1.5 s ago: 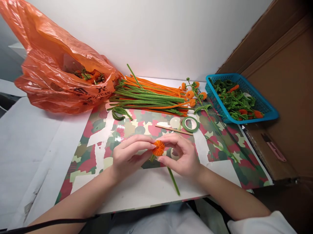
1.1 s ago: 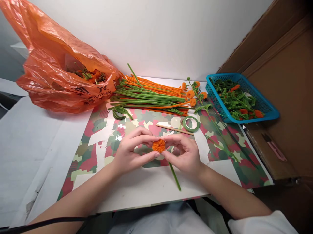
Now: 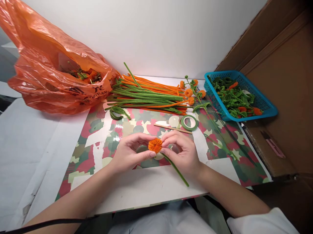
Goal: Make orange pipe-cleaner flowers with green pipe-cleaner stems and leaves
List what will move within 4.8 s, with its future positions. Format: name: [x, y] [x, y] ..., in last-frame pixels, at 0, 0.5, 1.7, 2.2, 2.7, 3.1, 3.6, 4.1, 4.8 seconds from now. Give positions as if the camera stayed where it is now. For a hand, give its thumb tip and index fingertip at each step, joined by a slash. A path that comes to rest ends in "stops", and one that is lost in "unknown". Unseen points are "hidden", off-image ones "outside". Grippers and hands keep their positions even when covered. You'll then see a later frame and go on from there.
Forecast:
left hand: [157, 153]/[157, 141] [155, 149]/[157, 140] [157, 153]/[159, 142] [157, 154]/[159, 142] [157, 151]/[159, 142] [157, 152]/[159, 143] [153, 150]/[156, 146] [160, 154]/[163, 142] [156, 145]/[160, 144]
right hand: [161, 148]/[162, 150] [163, 146]/[162, 147] [166, 148]/[164, 152] [162, 150]/[164, 153] [167, 146]/[165, 150] [164, 146]/[161, 151] [162, 148]/[159, 152] [164, 152]/[160, 140] [161, 148]/[157, 146]

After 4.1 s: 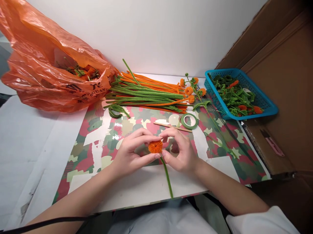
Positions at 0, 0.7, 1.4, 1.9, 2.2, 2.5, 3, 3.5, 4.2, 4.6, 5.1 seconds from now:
orange pipe-cleaner flower with green stem: [156, 147] [158, 145] [158, 145] [159, 145] [160, 148] [161, 150] [163, 149] [160, 145] [158, 141] [157, 140] [157, 138]
left hand: [159, 153]/[163, 140] [156, 143]/[160, 143] [159, 146]/[156, 151] [158, 147]/[155, 152] [158, 151]/[154, 155] [159, 153]/[156, 156] [160, 152]/[158, 154] [155, 147]/[155, 147] [158, 141]/[156, 137] [157, 142]/[156, 139] [157, 139]/[157, 132]
right hand: [164, 150]/[160, 139] [161, 146]/[157, 145] [160, 146]/[155, 147] [160, 147]/[158, 147] [161, 150]/[160, 155] [162, 152]/[163, 158] [163, 151]/[163, 156] [162, 146]/[157, 149] [163, 137]/[156, 132] [159, 139]/[160, 143] [155, 150]/[158, 141]

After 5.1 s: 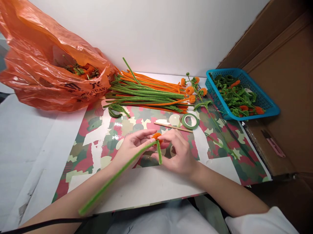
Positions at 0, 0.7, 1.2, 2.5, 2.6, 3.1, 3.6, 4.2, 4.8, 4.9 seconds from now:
orange pipe-cleaner flower with green stem: [157, 138] [158, 140] [160, 141] [157, 143] [156, 143] [157, 145] [158, 146] [160, 145] [157, 140] [158, 140]
left hand: [158, 139]/[157, 132] [158, 143]/[159, 139] [158, 145]/[160, 140] [160, 144]/[160, 141] [160, 144]/[160, 140] [158, 143]/[160, 143] [160, 143]/[162, 144] [161, 145]/[163, 142] [159, 141]/[158, 136] [158, 141]/[158, 136]
right hand: [156, 150]/[159, 141] [161, 147]/[159, 143] [154, 153]/[160, 145] [159, 147]/[161, 149] [159, 147]/[160, 149] [159, 141]/[161, 145] [159, 142]/[161, 143] [161, 138]/[162, 142] [159, 139]/[157, 136] [158, 139]/[158, 137]

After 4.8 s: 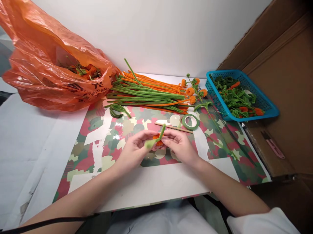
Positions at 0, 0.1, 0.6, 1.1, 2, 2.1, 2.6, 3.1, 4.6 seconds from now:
left hand: [160, 141]/[159, 136] [159, 141]/[159, 136] [162, 143]/[161, 140] [161, 141]/[160, 142] [160, 141]/[158, 143] [159, 139]/[160, 141] [160, 143]/[160, 145] [162, 143]/[158, 147] [161, 150]/[157, 152]
right hand: [160, 139]/[157, 137] [159, 139]/[159, 137] [162, 137]/[164, 135] [163, 137]/[157, 138] [160, 140]/[158, 140] [161, 137]/[158, 139] [160, 141]/[161, 146] [158, 143]/[161, 147] [159, 143]/[154, 147]

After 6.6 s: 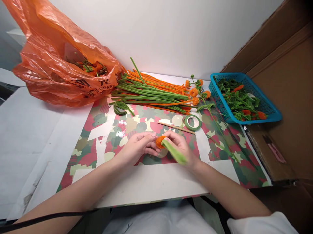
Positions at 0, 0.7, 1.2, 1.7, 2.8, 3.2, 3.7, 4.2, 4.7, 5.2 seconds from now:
orange pipe-cleaner flower with green stem: [161, 142] [161, 141] [162, 140] [162, 142] [163, 149] [166, 153] [163, 149] [159, 142] stops
left hand: [161, 136]/[159, 144] [162, 143]/[158, 146] [160, 134]/[159, 142] [162, 140]/[159, 141] [164, 148]/[163, 146] [168, 147]/[171, 148] [166, 145]/[165, 150] [163, 137]/[158, 141] [159, 138]/[157, 143] [158, 139]/[159, 145]
right hand: [163, 138]/[163, 145] [161, 142]/[161, 147] [163, 135]/[163, 143] [166, 134]/[165, 147] [162, 137]/[163, 141] [162, 139]/[165, 142] [157, 151]/[157, 146] [163, 147]/[158, 150] [165, 146]/[165, 149] [162, 144]/[165, 144]

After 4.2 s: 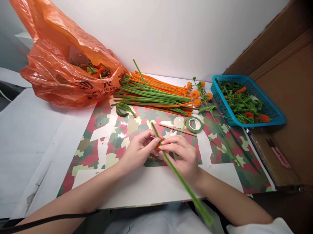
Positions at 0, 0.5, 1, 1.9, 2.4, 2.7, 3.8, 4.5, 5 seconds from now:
left hand: [164, 139]/[159, 143] [161, 140]/[158, 145] [160, 141]/[161, 147] [156, 139]/[158, 143] [156, 141]/[159, 144] [157, 141]/[160, 144] [160, 142]/[160, 143] [160, 137]/[154, 146] [162, 139]/[155, 145]
right hand: [164, 149]/[159, 152] [167, 148]/[166, 152] [164, 146]/[166, 146] [164, 145]/[173, 133] [159, 148]/[167, 142] [160, 146]/[166, 143] [163, 143]/[165, 143] [167, 144]/[164, 145] [168, 144]/[164, 146]

